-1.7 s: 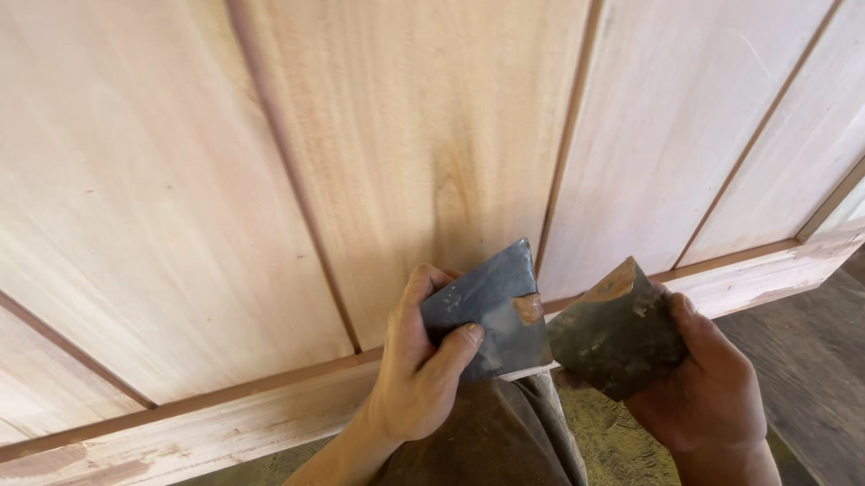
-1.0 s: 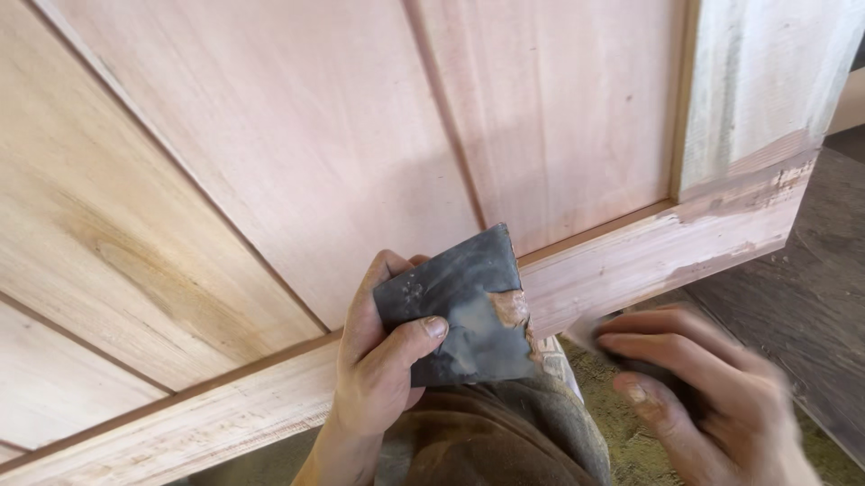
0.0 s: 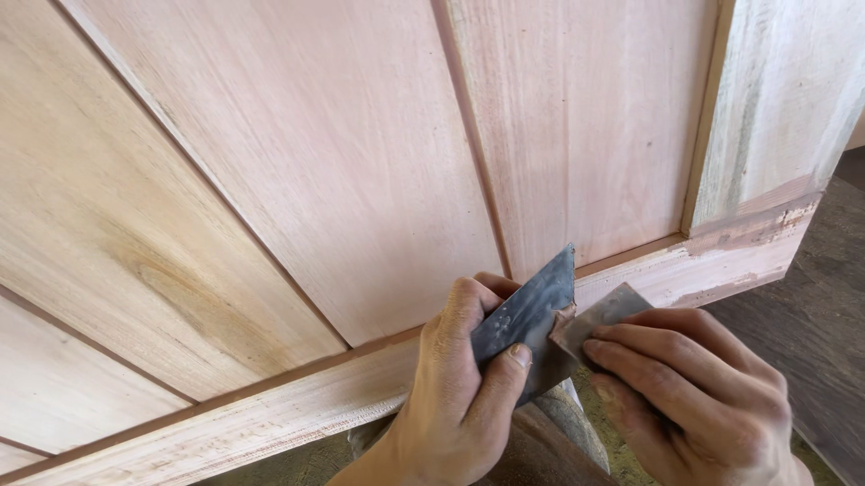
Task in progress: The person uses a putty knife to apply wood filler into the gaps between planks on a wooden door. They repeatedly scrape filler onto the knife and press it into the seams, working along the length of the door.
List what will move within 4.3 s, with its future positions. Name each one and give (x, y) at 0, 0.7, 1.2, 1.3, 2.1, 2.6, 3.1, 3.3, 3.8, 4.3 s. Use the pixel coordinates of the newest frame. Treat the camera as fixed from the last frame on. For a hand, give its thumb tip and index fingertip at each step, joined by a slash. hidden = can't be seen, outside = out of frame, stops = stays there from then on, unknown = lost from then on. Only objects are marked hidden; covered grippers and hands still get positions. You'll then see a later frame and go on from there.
blue-grey metal putty scraper: (531, 324) (503, 142) (522, 129) (525, 119) (519, 143) (485, 152) (515, 146) (511, 137) (511, 143) (498, 262)
dark stained metal putty scraper: (608, 328) (592, 270) (606, 319) (612, 238) (669, 254) (632, 293) (619, 289) (581, 293) (570, 328) (604, 317)
left hand: (513, 343)/(511, 324) (488, 179)/(476, 167) (502, 179)/(491, 163) (509, 169)/(498, 154) (504, 183)/(498, 179) (472, 183)/(454, 186) (495, 187)/(488, 182) (495, 176)/(490, 166) (491, 176)/(485, 158) (474, 266)/(469, 250)
right hand: (596, 371)/(599, 345) (548, 309)/(549, 294) (565, 304)/(575, 301) (570, 267)/(576, 262) (624, 276)/(631, 264) (617, 290)/(620, 282) (594, 304)/(596, 287) (554, 310)/(557, 292) (562, 317)/(559, 303) (666, 293)/(608, 286)

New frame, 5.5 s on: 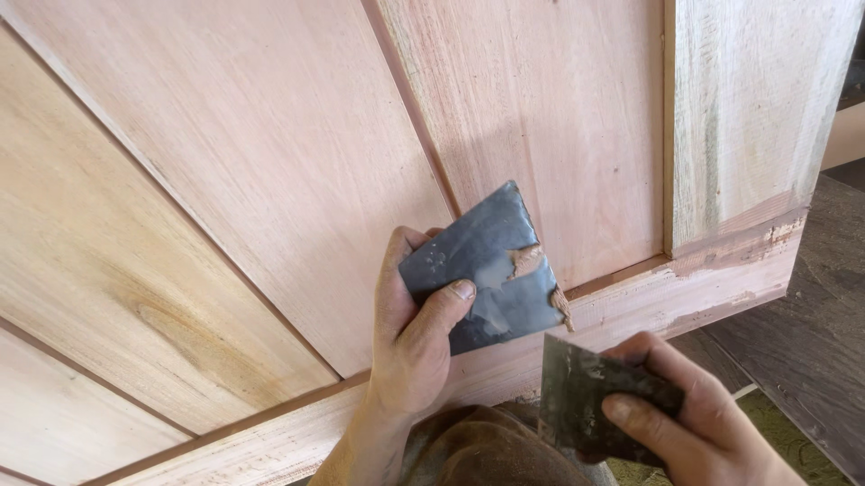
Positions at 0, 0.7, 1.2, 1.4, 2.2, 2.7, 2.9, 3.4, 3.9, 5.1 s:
blue-grey metal putty scraper: (487, 274) (488, 311) (468, 240) (463, 209) (482, 201) (489, 192) (486, 188) (480, 188) (476, 190) (490, 188)
dark stained metal putty scraper: (601, 402) (561, 419) (617, 359) (629, 299) (740, 269) (743, 281) (767, 287) (717, 323) hidden (775, 282)
left hand: (462, 286)/(449, 265) (469, 320)/(467, 292) (445, 248)/(440, 215) (432, 215)/(433, 180) (448, 214)/(460, 187) (454, 211)/(469, 179) (459, 203)/(473, 168) (458, 203)/(466, 168) (452, 201)/(468, 154) (468, 202)/(470, 177)
right hand: (618, 391)/(605, 372) (576, 482)/(537, 471) (614, 422)/(591, 395) (624, 334)/(602, 310) (739, 277)/(740, 250) (722, 265)/(728, 248) (743, 275)/(740, 256) (665, 300)/(674, 287) (723, 297)/(707, 297) (751, 270)/(732, 273)

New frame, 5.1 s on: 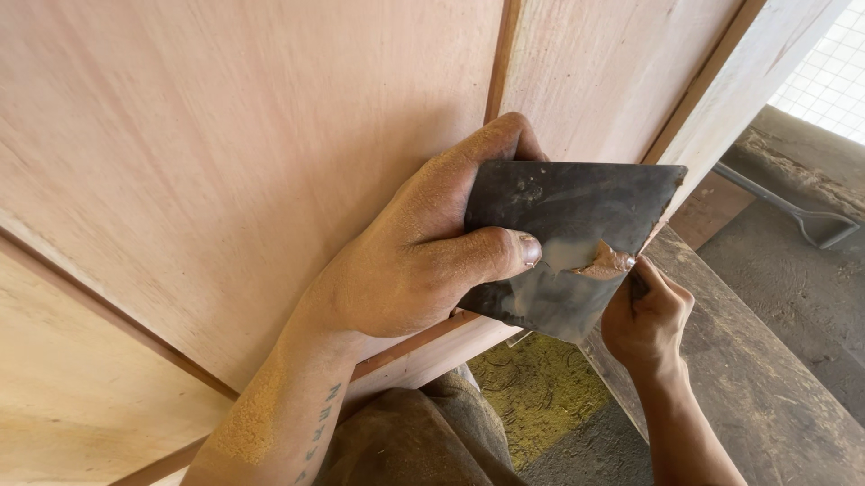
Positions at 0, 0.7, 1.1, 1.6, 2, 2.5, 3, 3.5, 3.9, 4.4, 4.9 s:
blue-grey metal putty scraper: (568, 243) (567, 239) (406, 238) outside outside outside outside outside outside (793, 345) (604, 361)
dark stained metal putty scraper: (637, 282) (542, 336) (499, 343) (604, 410) outside outside outside outside outside (778, 328) outside
left hand: (535, 252)/(532, 217) (516, 247)/(513, 208) (314, 290)/(303, 175) outside outside outside outside outside outside (781, 364)/(788, 324) (599, 386)/(560, 361)
right hand: (622, 272)/(609, 271) (521, 317)/(518, 304) (489, 329)/(483, 312) (628, 427)/(620, 403) outside outside outside outside outside (778, 331)/(777, 333) outside

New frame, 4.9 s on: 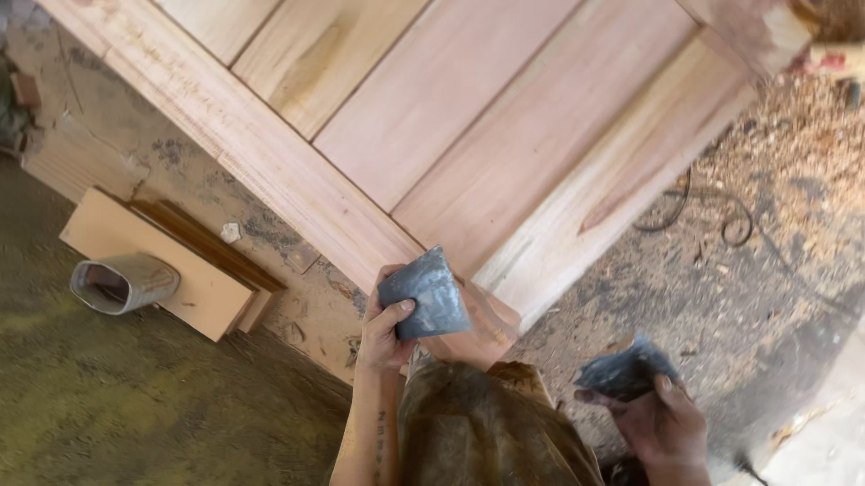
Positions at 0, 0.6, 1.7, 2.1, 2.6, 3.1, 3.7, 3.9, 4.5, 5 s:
blue-grey metal putty scraper: (426, 297) (292, 205) (355, 203) (406, 153) (427, 143) (429, 130) (432, 126) (420, 141) (432, 188) (429, 207)
dark stained metal putty scraper: (626, 371) (564, 334) (509, 242) (491, 251) (501, 278) (499, 246) (501, 235) (539, 264) (556, 257) (524, 234)
left hand: (410, 303)/(409, 270) (274, 201)/(280, 186) (320, 219)/(327, 205) (372, 192)/(382, 181) (409, 169)/(419, 163) (416, 154)/(424, 149) (420, 154)/(426, 150) (407, 160)/(413, 156) (432, 200)/(431, 190) (424, 225)/(429, 213)
right hand: (662, 375)/(632, 343) (634, 304)/(579, 299) (515, 253)/(503, 249) (487, 278)/(483, 269) (503, 286)/(510, 290) (492, 273)/(488, 266) (495, 259)/(497, 254) (538, 267)/(546, 268) (549, 264)/(548, 249) (514, 239)/(505, 226)

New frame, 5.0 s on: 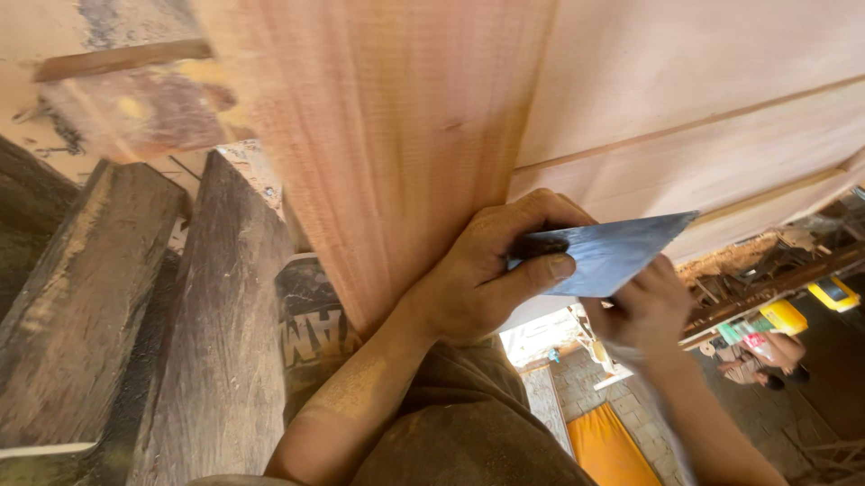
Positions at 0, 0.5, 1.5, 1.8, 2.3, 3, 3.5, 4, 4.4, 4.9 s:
blue-grey metal putty scraper: (605, 252) (609, 264) (618, 261) (613, 262) (611, 267) (618, 249) (591, 241) (547, 339) (530, 449) (521, 466)
dark stained metal putty scraper: (605, 304) (576, 315) (515, 336) (532, 331) hidden hidden (614, 282) (612, 367) (571, 452) outside
left hand: (567, 269)/(581, 244) (562, 270)/(587, 236) (577, 269)/(596, 252) (568, 271)/(587, 254) (553, 278)/(592, 253) (574, 276)/(600, 235) (554, 269)/(572, 220) (534, 345)/(548, 307) (526, 452)/(543, 430) (523, 467)/(540, 452)
right hand: (573, 277)/(579, 256) (563, 299)/(563, 267) (502, 311)/(507, 299) (518, 330)/(517, 317) (555, 285)/(557, 266) (576, 284)/(585, 272) (587, 280)/(593, 263) (673, 374)/(642, 336) (607, 450)/(598, 434) outside/(556, 467)

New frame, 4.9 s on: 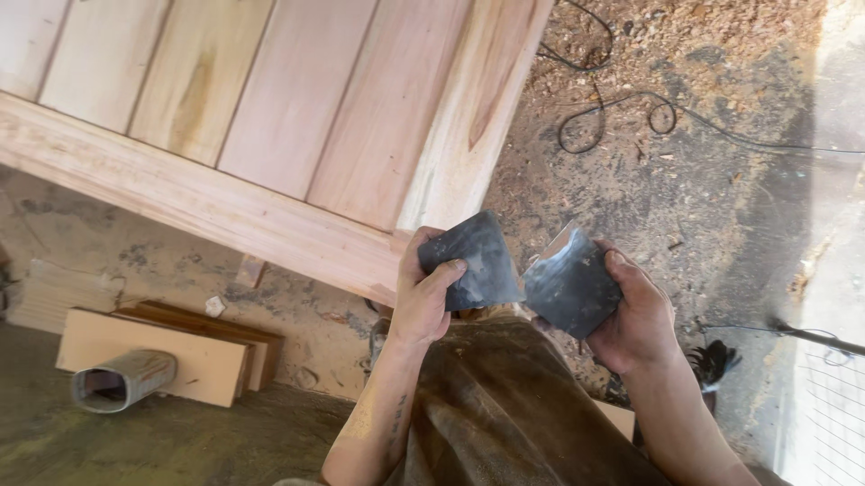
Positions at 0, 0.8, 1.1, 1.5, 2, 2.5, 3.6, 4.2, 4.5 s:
blue-grey metal putty scraper: (472, 265) (396, 224) (389, 188) (442, 213) (462, 208) (414, 199) (381, 161) (327, 172) (366, 176)
dark stained metal putty scraper: (573, 283) (473, 288) (478, 267) (440, 262) (441, 242) (431, 161) (486, 134) (470, 142) (342, 223)
left hand: (463, 262)/(454, 243) (352, 206)/(368, 202) (377, 209)/(368, 189) (447, 244)/(453, 187) (450, 252)/(487, 184) (414, 241)/(426, 153) (390, 199)/(379, 138) (269, 183)/(360, 124) (380, 198)/(369, 117)
right hand: (611, 255)/(573, 244) (488, 282)/(478, 270) (481, 278)/(477, 262) (441, 294)/(442, 269) (458, 272)/(440, 243) (448, 190)/(434, 158) (483, 141)/(484, 114) (471, 146)/(466, 121) (371, 241)/(344, 227)

